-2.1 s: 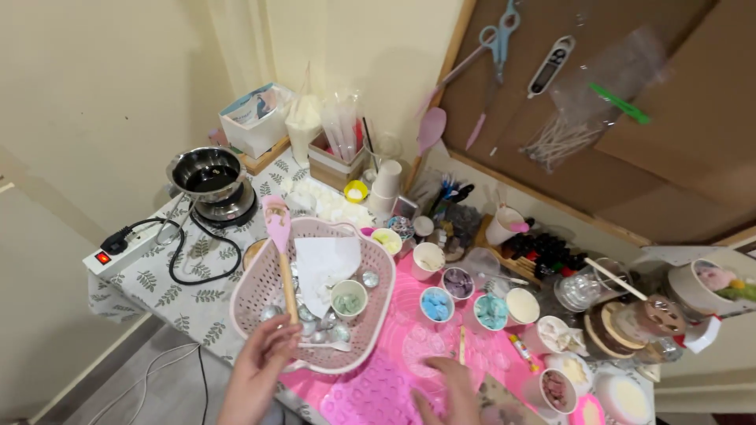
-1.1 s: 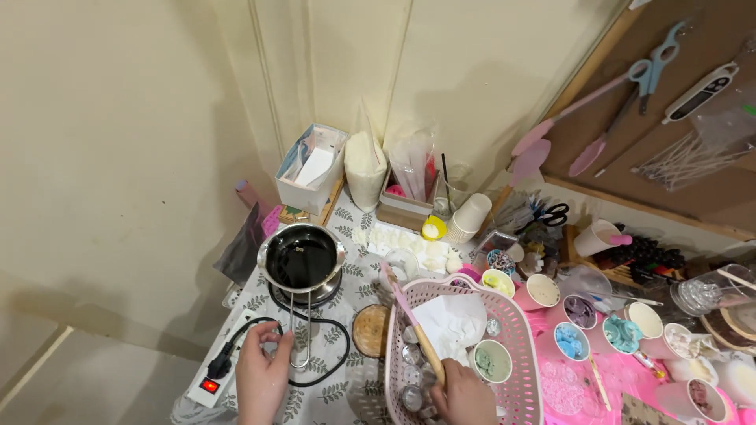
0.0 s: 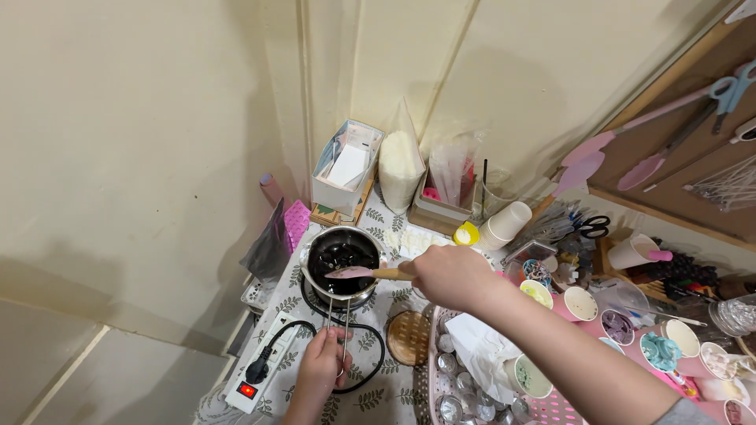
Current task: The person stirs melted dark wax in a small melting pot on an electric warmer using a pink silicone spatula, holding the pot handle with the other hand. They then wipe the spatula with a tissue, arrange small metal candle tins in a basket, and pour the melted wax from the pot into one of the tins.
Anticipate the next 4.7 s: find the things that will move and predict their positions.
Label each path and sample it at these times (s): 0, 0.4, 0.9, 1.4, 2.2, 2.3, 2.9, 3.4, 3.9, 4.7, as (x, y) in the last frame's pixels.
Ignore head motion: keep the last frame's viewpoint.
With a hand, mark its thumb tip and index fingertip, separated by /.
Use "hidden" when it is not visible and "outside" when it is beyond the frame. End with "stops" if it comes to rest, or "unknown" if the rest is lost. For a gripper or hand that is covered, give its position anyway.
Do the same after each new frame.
pink silicone spatula with wooden handle: (390, 274) (394, 272) (383, 260) (393, 278) (383, 274) (389, 275) (382, 267) (397, 276) stops
right hand: (420, 281)/(404, 274) (421, 275)/(413, 273) (406, 263)/(399, 262) (419, 280)/(414, 281) (405, 275)/(397, 271) (411, 276)/(404, 272) (405, 273)/(393, 268) (423, 274)/(418, 273) (417, 281)/(405, 275) (427, 289)/(409, 271)

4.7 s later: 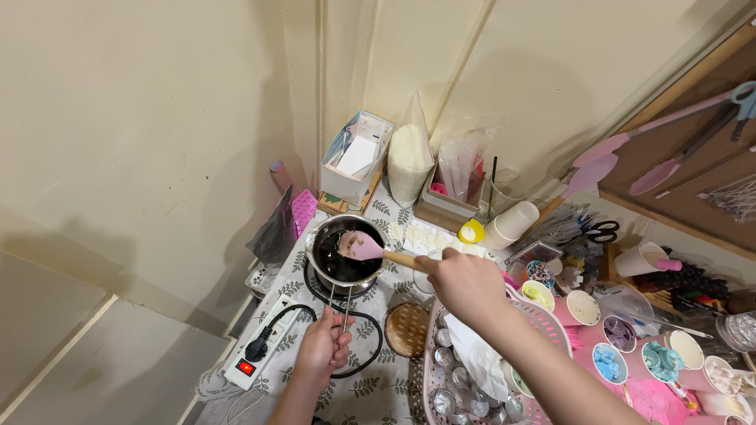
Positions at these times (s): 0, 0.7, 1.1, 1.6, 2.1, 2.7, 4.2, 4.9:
pink silicone spatula with wooden handle: (402, 259) (395, 268) (393, 267) (413, 246) (400, 258) (397, 273) (408, 236) (402, 252)
right hand: (432, 278)/(415, 260) (428, 287)/(417, 270) (425, 291)/(416, 272) (449, 264)/(440, 252) (429, 271)/(422, 262) (433, 294)/(429, 279) (440, 235)/(445, 225) (442, 247)/(451, 253)

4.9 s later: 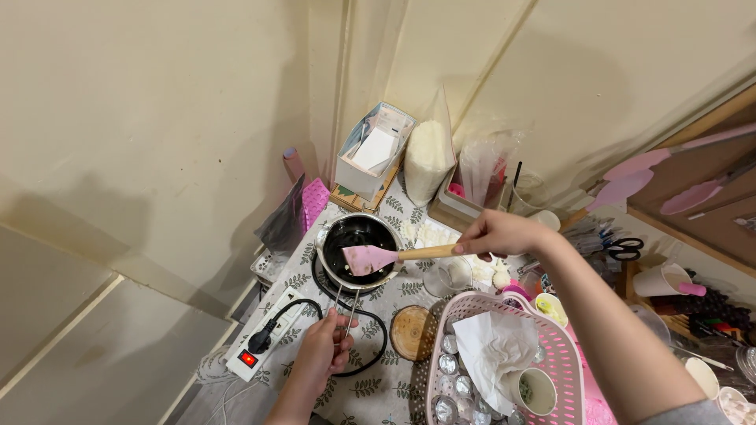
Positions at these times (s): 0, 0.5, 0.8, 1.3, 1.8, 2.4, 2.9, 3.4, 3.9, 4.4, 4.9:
pink silicone spatula with wooden handle: (416, 254) (408, 266) (413, 261) (420, 255) (413, 268) (400, 276) (402, 284) (400, 286) stops
right hand: (458, 253)/(466, 259) (463, 266)/(466, 278) (467, 266)/(464, 277) (457, 264)/(460, 256) (454, 278)/(452, 281) (453, 290)/(455, 308) (460, 303)/(451, 308) (457, 306)/(446, 314) (450, 312)/(443, 325) (452, 315)/(440, 322) (450, 318)/(443, 332)

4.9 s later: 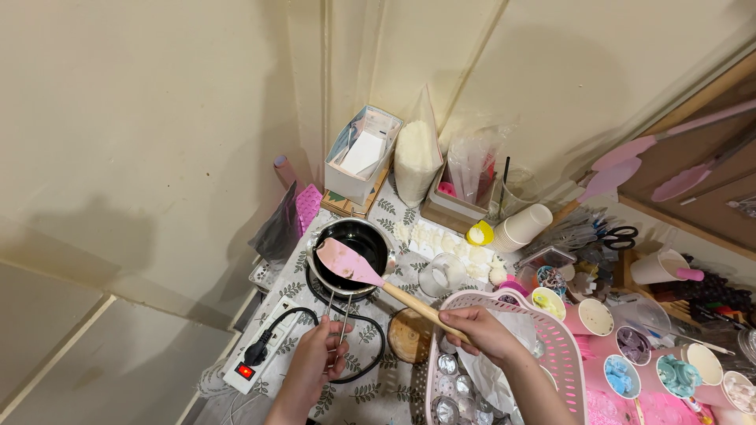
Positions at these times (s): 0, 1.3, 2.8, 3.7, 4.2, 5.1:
pink silicone spatula with wooden handle: (390, 288) (386, 287) (381, 289) (386, 285) (387, 257) (394, 280)
right hand: (444, 315)/(438, 329) (438, 315)/(428, 325) (430, 321)/(419, 333) (436, 318)/(430, 332) (432, 285)/(431, 272) (444, 305)/(444, 290)

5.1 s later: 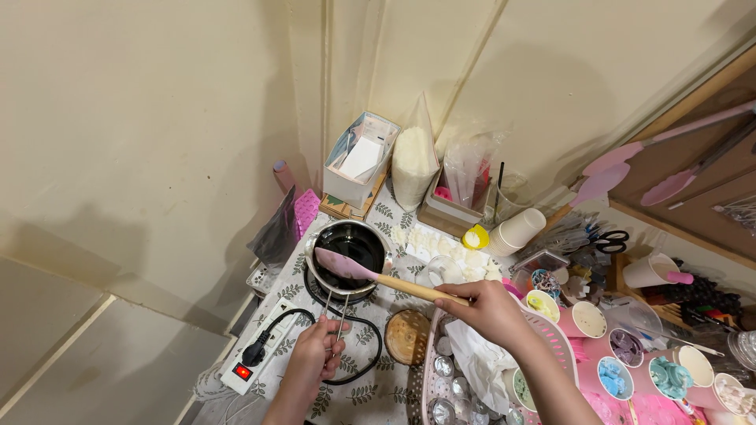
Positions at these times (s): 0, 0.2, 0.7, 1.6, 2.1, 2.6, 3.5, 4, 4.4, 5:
pink silicone spatula with wooden handle: (391, 282) (398, 267) (396, 274) (391, 284) (390, 287) (389, 292) (387, 295) (388, 292) (421, 287) (596, 330)
left hand: (322, 317)/(347, 330) (321, 319)/(348, 332) (321, 319)/(347, 331) (322, 317)/(346, 331) (322, 318)/(347, 330) (322, 318)/(347, 330) (322, 317)/(348, 330) (324, 315)/(348, 327) (326, 316)/(349, 326) (307, 313)/(329, 328)
right hand: (441, 305)/(440, 291) (443, 291)/(444, 277) (434, 286)/(436, 283) (441, 297)/(442, 310) (446, 303)/(445, 320) (446, 309)/(449, 328) (441, 315)/(447, 336) (443, 316)/(447, 333) (479, 324)/(476, 342) (642, 397)/(627, 406)

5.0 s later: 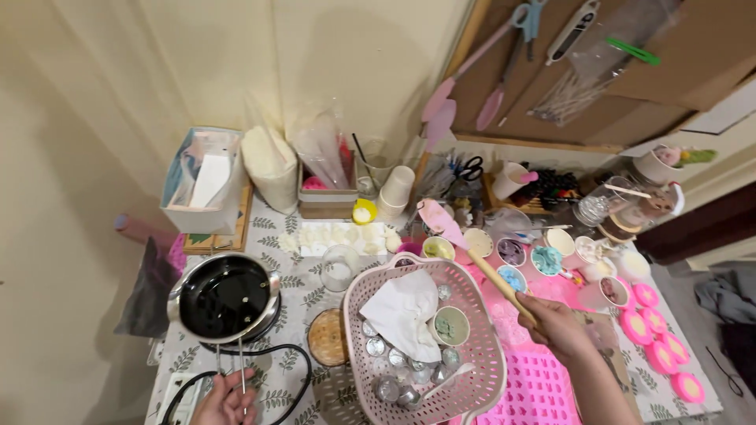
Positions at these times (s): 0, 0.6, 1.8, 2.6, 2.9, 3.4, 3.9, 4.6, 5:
pink silicone spatula with wooden handle: (476, 259) (485, 263) (270, 298) (256, 290) (253, 309) (256, 289) (240, 293) (239, 304) (257, 291)
left hand: (216, 374)/(250, 374) (215, 375)/(249, 377) (221, 364)/(257, 358) (216, 367)/(253, 363) stops
right hand: (523, 297)/(516, 309) (512, 296)/(516, 292) (304, 293)/(301, 284) (281, 290)/(284, 277) (287, 299)/(280, 292) (283, 282)/(285, 275) (266, 298)/(269, 285) (269, 299)/(270, 294) (286, 279)/(287, 275)

